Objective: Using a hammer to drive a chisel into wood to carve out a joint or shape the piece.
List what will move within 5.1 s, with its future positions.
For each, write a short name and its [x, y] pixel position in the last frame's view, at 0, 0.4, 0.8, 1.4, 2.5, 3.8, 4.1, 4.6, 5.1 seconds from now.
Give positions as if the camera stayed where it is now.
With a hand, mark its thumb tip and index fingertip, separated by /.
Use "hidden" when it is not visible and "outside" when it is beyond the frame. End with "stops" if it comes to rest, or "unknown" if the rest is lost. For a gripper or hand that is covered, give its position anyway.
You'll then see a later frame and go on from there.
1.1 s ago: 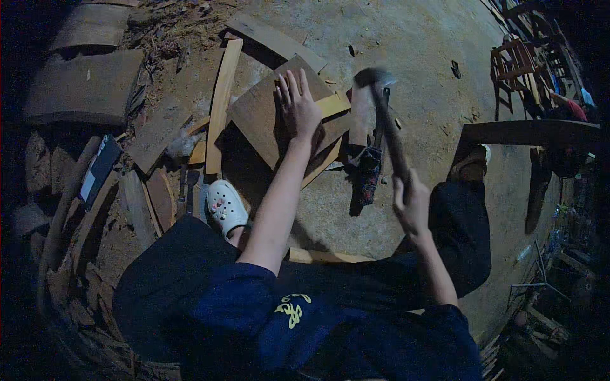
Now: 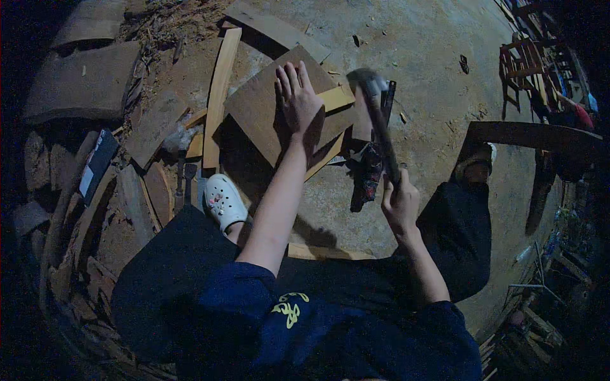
claw hammer with wooden handle: [379, 127] [372, 132] [392, 120] [406, 115] [419, 126] [441, 184] stops
small yellow wood piece: [333, 99] [333, 99] [333, 99] [333, 99] [342, 93] [440, 159] [435, 165] stops
left hand: [310, 86]/[299, 62] [309, 83]/[299, 63] [317, 81]/[306, 60] [321, 76]/[313, 55] [338, 104]/[330, 83] [406, 163]/[402, 155] [400, 167]/[396, 158] [398, 169]/[394, 161] [403, 171]/[403, 157]
right hand: [388, 183]/[396, 179] [385, 183]/[392, 176] [397, 177]/[401, 169] [403, 174]/[402, 168] [410, 158]/[413, 166] [435, 154]/[431, 149] [430, 155]/[423, 153] [430, 156]/[419, 156] [436, 156]/[419, 154]

